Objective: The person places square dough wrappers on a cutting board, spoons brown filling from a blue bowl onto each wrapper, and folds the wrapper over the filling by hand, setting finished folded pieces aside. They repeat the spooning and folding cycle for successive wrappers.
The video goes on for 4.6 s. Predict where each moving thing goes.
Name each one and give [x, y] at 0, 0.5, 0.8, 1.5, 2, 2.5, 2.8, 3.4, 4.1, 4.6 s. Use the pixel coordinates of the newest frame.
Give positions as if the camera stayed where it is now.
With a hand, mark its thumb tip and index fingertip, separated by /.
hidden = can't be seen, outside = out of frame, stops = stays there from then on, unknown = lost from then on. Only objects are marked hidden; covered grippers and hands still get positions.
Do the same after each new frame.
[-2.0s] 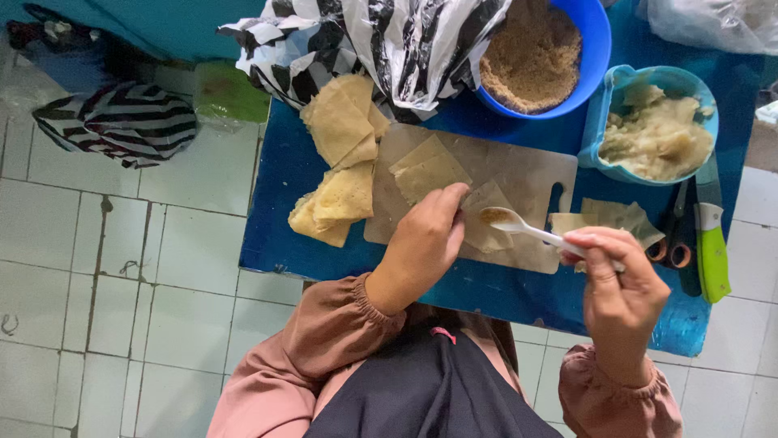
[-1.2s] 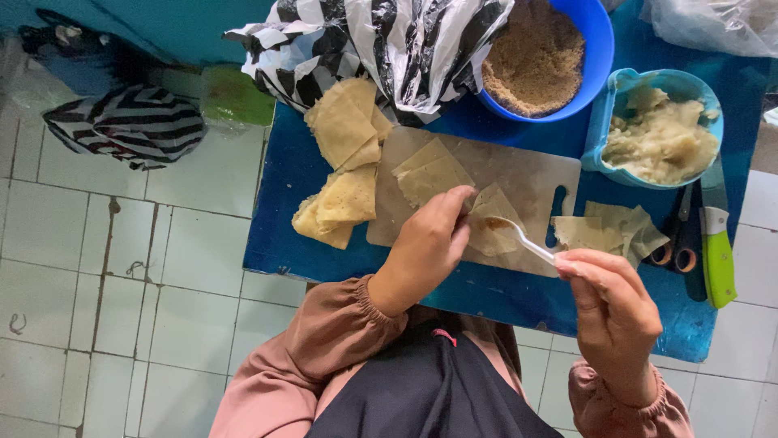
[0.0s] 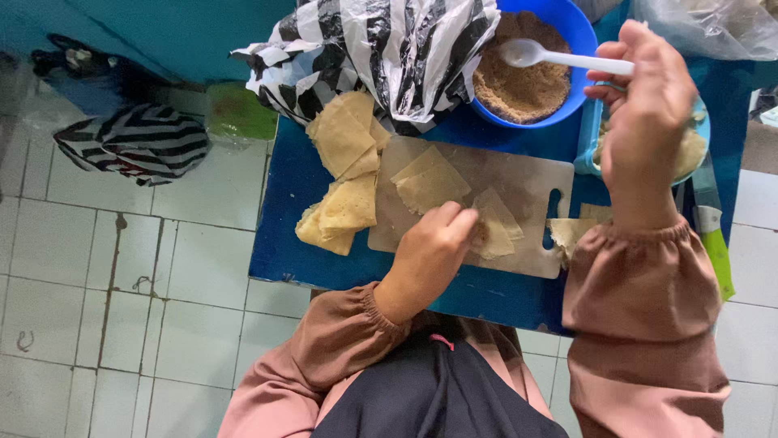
thin dough wrapper: [494, 225] [490, 231] [491, 228] [488, 225] [487, 217] [488, 214] [486, 213] [489, 211] [492, 206] [491, 203]
left hand: [467, 236]/[475, 215] [463, 247]/[475, 224] [464, 246]/[473, 229] [456, 256]/[471, 223] [461, 240]/[464, 232] [465, 218]/[467, 213] [455, 230]/[458, 225] [457, 229]/[461, 222] [471, 209]/[476, 204] [463, 227]/[469, 211]
right hand: [652, 54]/[629, 36] [512, 242]/[523, 243] [527, 237]/[533, 223] [507, 261]/[495, 235] [494, 233]/[496, 225] [495, 230]/[499, 224] [498, 233]/[500, 226] [500, 244]/[502, 226] [505, 222]/[501, 210] [500, 224]/[497, 205]

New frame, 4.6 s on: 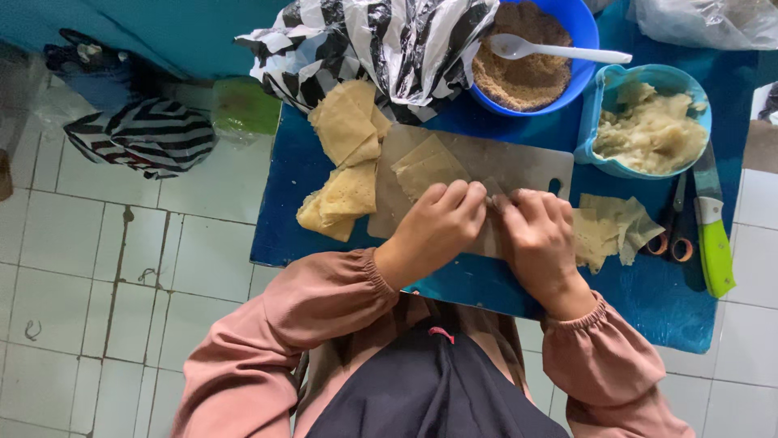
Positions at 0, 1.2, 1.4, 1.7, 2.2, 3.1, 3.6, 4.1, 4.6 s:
thin dough wrapper: [491, 195] [494, 177] [494, 177] [495, 179] hidden hidden hidden hidden hidden
thin dough wrapper: hidden hidden hidden hidden hidden [366, 108] [403, 165] [418, 207] [414, 218]
left hand: [464, 219]/[469, 203] [419, 195]/[428, 147] [412, 207]/[420, 156] [409, 208]/[417, 162] [403, 199]/[407, 165] [303, 188]/[302, 167] [403, 195]/[412, 152] [417, 216]/[430, 201] [437, 232]/[431, 221]
right hand: [501, 217]/[498, 197] [510, 189]/[509, 174] [569, 162]/[579, 143] [502, 191]/[511, 190] [745, 80]/[751, 70] [361, 112]/[373, 105] [424, 192]/[416, 184] [469, 234]/[466, 228] [469, 224]/[464, 218]

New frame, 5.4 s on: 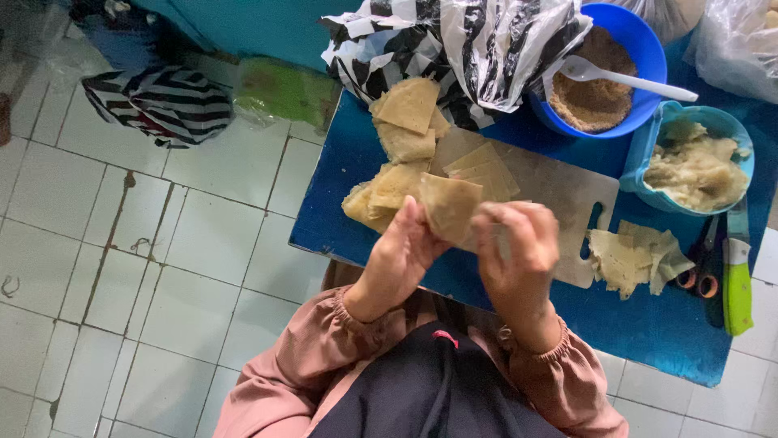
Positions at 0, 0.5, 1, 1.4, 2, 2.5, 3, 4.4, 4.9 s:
thin dough wrapper: [449, 207] [462, 208] [437, 210] [438, 218] [432, 203] [470, 215] [457, 217] [465, 225] [461, 225]
thin dough wrapper: hidden [468, 208] [473, 224] [471, 236] [468, 213] [469, 200] stops
left hand: [407, 200]/[457, 190] [458, 222]/[476, 196] [445, 227]/[450, 204] [453, 235]/[452, 214] [430, 218]/[433, 203] [447, 221]/[445, 209] [432, 223]/[438, 217] [453, 230]/[452, 219] [439, 250]/[452, 234]
right hand: [474, 218]/[482, 204] [467, 234]/[469, 224] [475, 244]/[478, 235] [491, 227]/[484, 217] [487, 211]/[491, 199] [474, 222]/[495, 202] [629, 220]/[662, 194] [472, 228]/[489, 207] [518, 237]/[499, 207]

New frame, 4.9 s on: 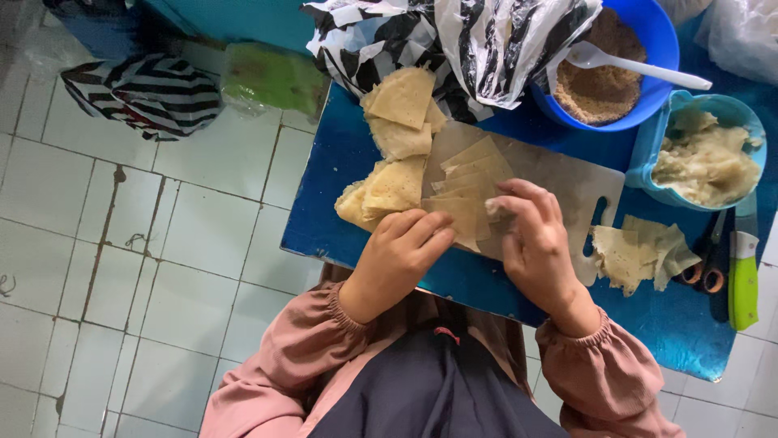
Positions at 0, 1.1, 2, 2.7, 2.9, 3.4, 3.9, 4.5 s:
thin dough wrapper: [459, 221] [457, 232] [464, 229] [464, 229] [464, 229] [463, 232] [465, 221] [537, 229]
left hand: [437, 248]/[450, 231] [442, 223]/[458, 191] [446, 211]/[462, 180] [446, 213]/[464, 177] [446, 213]/[464, 182] [446, 195]/[461, 180] [452, 179]/[448, 173] [496, 225]/[496, 217]
right hand: [518, 232]/[499, 202] [517, 230]/[470, 201] [534, 204]/[513, 180] [538, 178]/[509, 138] [519, 176]/[496, 136] [483, 256]/[476, 221] [502, 255]/[484, 227] [678, 151]/[735, 110]

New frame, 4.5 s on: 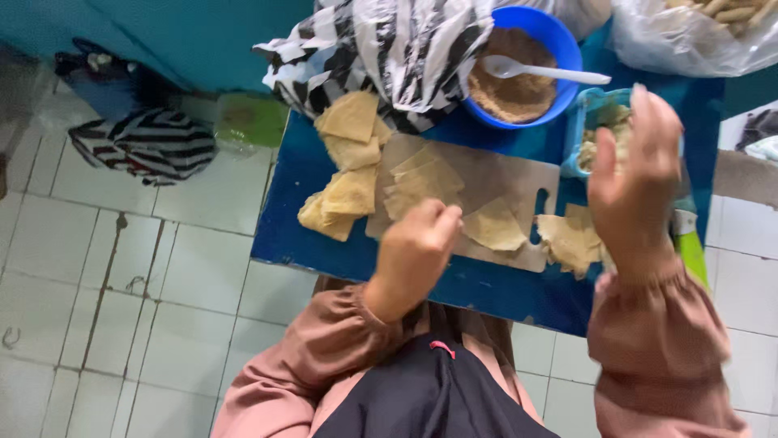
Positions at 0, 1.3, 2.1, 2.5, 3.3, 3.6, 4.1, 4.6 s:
white plastic spoon: [545, 72] [578, 147] [528, 241] [533, 42] [518, 68] stops
left hand: [456, 227]/[455, 219] [471, 235]/[473, 217] [475, 236]/[479, 212] [480, 235]/[481, 222] [479, 244]/[476, 235] [474, 245]/[489, 229] [463, 257]/[472, 243] [479, 229]/[480, 223]
right hand: [606, 142]/[640, 100] [650, 156]/[623, 154] [559, 278]/[556, 271] [570, 46]/[561, 30] [502, 249]/[512, 229] [499, 242]/[510, 233] [501, 258]/[499, 249] [497, 242]/[503, 237]

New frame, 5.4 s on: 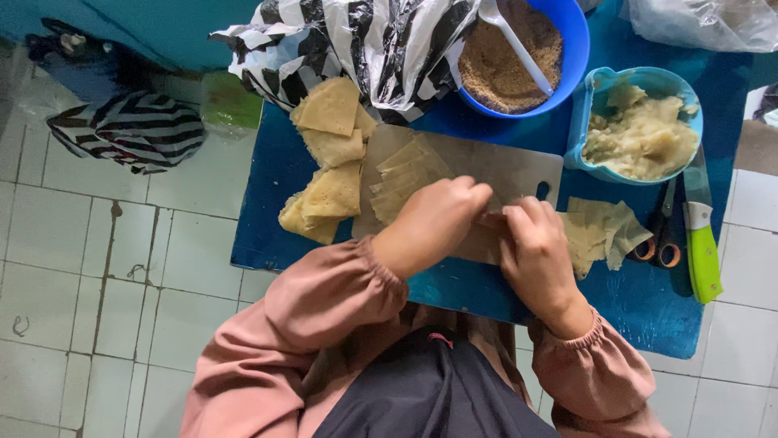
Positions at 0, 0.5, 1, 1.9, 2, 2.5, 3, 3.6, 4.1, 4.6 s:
white plastic spoon: [517, 45] [517, 45] [517, 45] [517, 45] [517, 45] [517, 45] [517, 45] [517, 45] [512, 34] [548, 31]
thin dough wrapper: [396, 201] [396, 201] [396, 201] [396, 201] [396, 201] [411, 216] [478, 243] [492, 247] [481, 243] [476, 242]
left hand: [474, 212]/[477, 207] [466, 232]/[464, 223] [470, 239]/[476, 226] [386, 192]/[383, 182] [383, 192]/[379, 183] [396, 185]/[386, 182] [396, 181]/[386, 176] [466, 239]/[464, 237] [454, 241]/[462, 226] [459, 245]/[472, 220]
right hand: [503, 231]/[501, 217] [495, 235]/[499, 227] [498, 238]/[500, 222] [663, 84]/[688, 50] [608, 201]/[617, 173] [451, 260]/[444, 247] [529, 273]/[516, 253] [544, 84]/[580, 70] [527, 56]/[538, 55] [574, 40]/[570, 36]

